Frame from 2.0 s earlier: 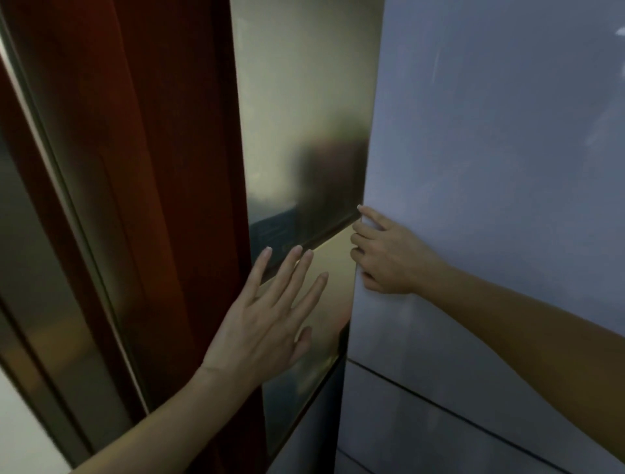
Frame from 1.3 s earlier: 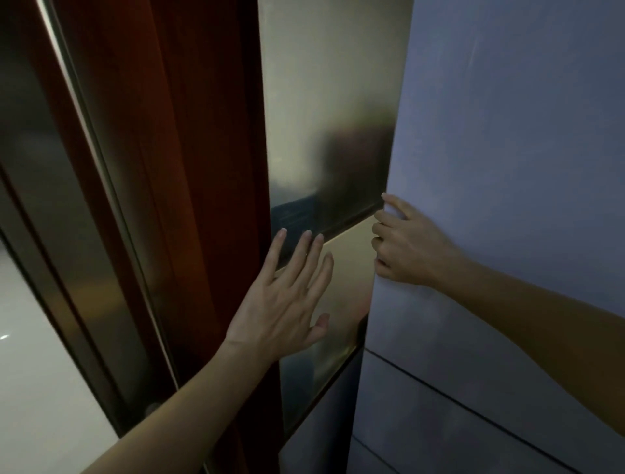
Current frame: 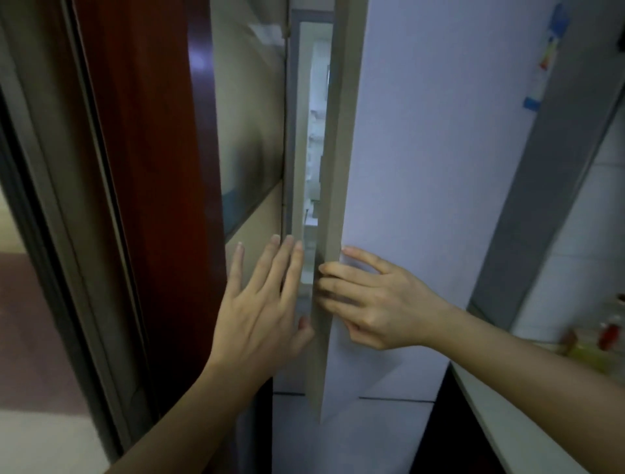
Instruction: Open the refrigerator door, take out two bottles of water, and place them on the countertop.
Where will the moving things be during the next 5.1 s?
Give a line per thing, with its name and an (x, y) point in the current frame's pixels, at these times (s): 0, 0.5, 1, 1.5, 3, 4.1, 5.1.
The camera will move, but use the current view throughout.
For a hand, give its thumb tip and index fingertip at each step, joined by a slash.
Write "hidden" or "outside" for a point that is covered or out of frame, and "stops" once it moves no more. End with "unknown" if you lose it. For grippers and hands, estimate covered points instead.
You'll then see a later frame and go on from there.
white upper refrigerator door: (430, 166) (498, 223) outside (572, 225) stops
red-capped water bottle with red label: hidden (333, 185) (333, 185) (333, 185) (333, 185) (337, 189) (345, 206)
white-capped clear water bottle: hidden hidden (378, 190) (378, 190) (378, 190) (377, 189) (389, 201)
left hand: (302, 317)/(291, 249) (397, 409)/(375, 310) (489, 429)/(438, 324) (391, 294)/(358, 247) (356, 178)/(330, 166) (351, 171)/(342, 169) (364, 181)/(356, 179)
right hand: (345, 307)/(328, 291) (495, 413)/(466, 373) outside/(549, 452) (448, 331)/(461, 282) (374, 184)/(388, 169) (366, 173)/(381, 169) (373, 183)/(389, 178)

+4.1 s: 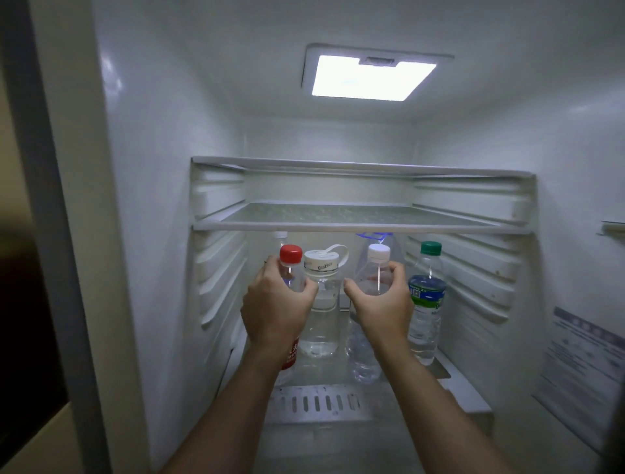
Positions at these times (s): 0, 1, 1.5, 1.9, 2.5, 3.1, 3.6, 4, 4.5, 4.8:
red-capped water bottle with red label: (287, 313) (299, 423) outside hidden hidden hidden hidden hidden hidden hidden
white-capped clear water bottle: (371, 313) (426, 404) outside hidden hidden hidden hidden hidden hidden hidden
left hand: (312, 279)/(292, 276) (348, 358)/(323, 357) outside unknown
right hand: (345, 281)/(374, 268) (372, 344)/(420, 337) outside/(460, 459) unknown

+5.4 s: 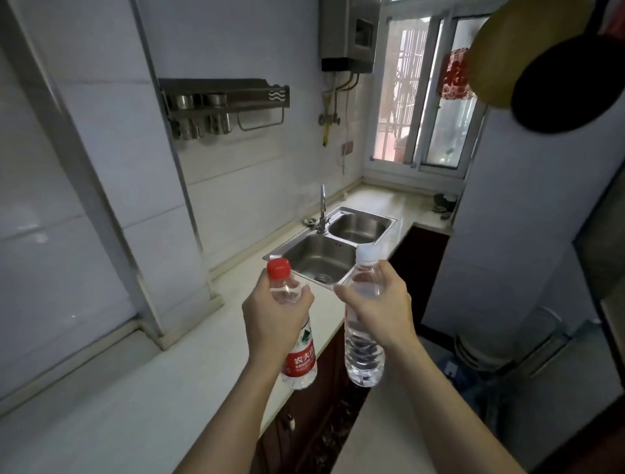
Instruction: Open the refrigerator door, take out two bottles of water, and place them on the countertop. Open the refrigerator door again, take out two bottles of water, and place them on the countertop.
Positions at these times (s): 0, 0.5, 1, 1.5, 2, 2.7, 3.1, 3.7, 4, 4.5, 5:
red-capped water bottle with red label: (292, 325) (272, 277) (230, 267) (224, 280) (226, 276) (227, 276) (228, 278) (228, 278) hidden hidden hidden
white-capped clear water bottle: (365, 318) (316, 262) (260, 253) (250, 259) (247, 257) (248, 261) (250, 259) (250, 259) hidden hidden hidden
left hand: (308, 289)/(294, 284) (284, 256)/(273, 250) (240, 252)/(229, 251) (231, 269)/(219, 267) (232, 267)/(224, 263) (237, 267)/(224, 265) (219, 237)/(207, 233) (123, 175)/(137, 181) (70, 208)/(89, 211) outside unknown
right hand: (336, 288)/(355, 273) (294, 248)/(306, 235) (239, 250)/(251, 235) (234, 262)/(240, 250) (237, 264)/(241, 254) (239, 269)/(240, 253) (229, 228)/(229, 215) (193, 155)/(171, 167) (154, 167)/(126, 189) outside unknown

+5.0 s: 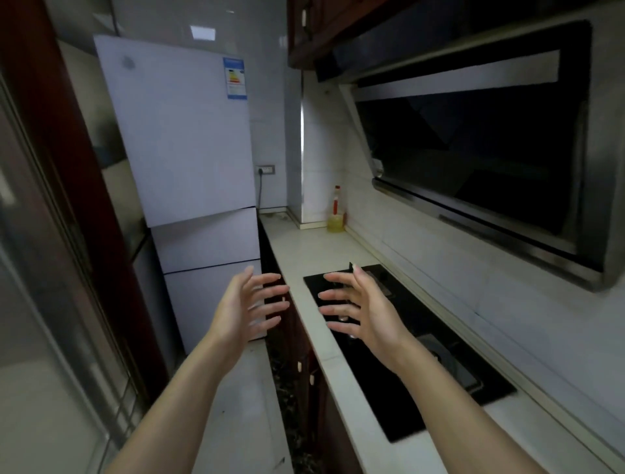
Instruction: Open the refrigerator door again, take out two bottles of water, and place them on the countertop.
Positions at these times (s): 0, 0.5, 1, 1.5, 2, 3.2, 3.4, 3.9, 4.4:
left hand: (250, 269)/(278, 280) (189, 254)/(215, 264) (181, 219)/(200, 228) (170, 204)/(185, 212) (140, 197)/(155, 204) (117, 177)/(111, 159) (115, 180)/(107, 159) (119, 183)/(108, 156) (135, 192)/(126, 166)
right hand: (353, 270)/(325, 278) (270, 250)/(253, 264) (237, 214)/(224, 226) (219, 199)/(207, 212) (185, 188)/(177, 199) (134, 183)/(128, 172) (130, 183)/(121, 171) (133, 188)/(125, 174) (145, 193)/(134, 178)

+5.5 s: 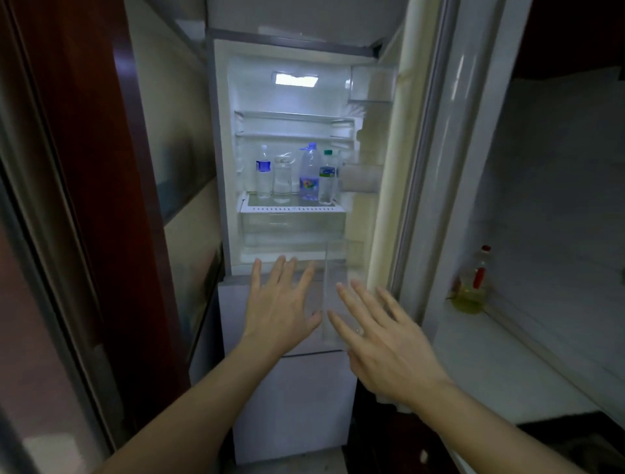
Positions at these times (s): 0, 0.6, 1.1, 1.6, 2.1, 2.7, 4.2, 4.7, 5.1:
white upper refrigerator door: (420, 186) (468, 198) stops
wide clear bottle with white looped lid: (283, 180) (283, 180) (283, 180) (283, 180) (283, 180) (283, 182) (290, 187) (293, 198) (290, 206)
green-capped water bottle: (327, 178) (327, 178) (327, 178) (327, 178) (327, 178) (327, 181) (326, 181) (328, 184) (325, 193)
left hand: (324, 307)/(310, 257) (282, 227)/(268, 204) (284, 212)/(270, 196) (289, 189)/(275, 177) (287, 179)/(271, 174) (294, 169)/(275, 162) (306, 169)/(289, 164) (309, 179)/(293, 170) (307, 184)/(290, 176)
right hand: (356, 351)/(338, 311) (302, 247)/(311, 223) (294, 219)/(305, 201) (296, 192)/(305, 177) (303, 184)/(312, 173) (312, 166)/(332, 159) (316, 161)/(325, 160) (318, 164)/(327, 163) (312, 171)/(321, 166)

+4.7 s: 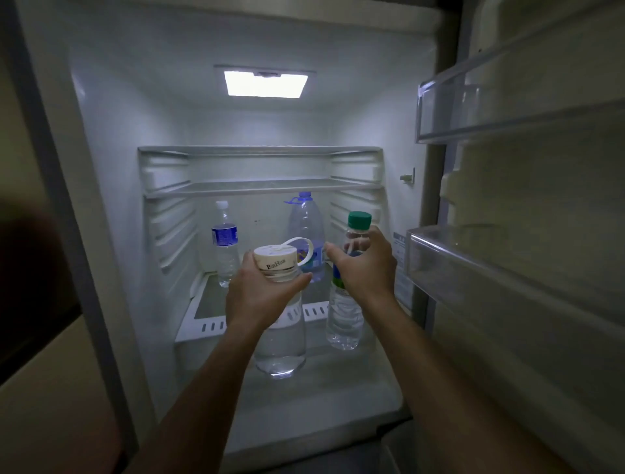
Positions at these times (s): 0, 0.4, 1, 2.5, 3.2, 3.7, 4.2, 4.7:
wide clear bottle with white looped lid: (278, 313) (270, 351) outside hidden hidden hidden hidden hidden
green-capped water bottle: (351, 281) (353, 321) (407, 472) hidden hidden hidden hidden hidden
left hand: (310, 276)/(273, 255) (308, 309)/(265, 284) outside/(264, 401) unknown
right hand: (327, 242)/(347, 242) (317, 274)/(343, 264) (361, 384)/(399, 374) unknown

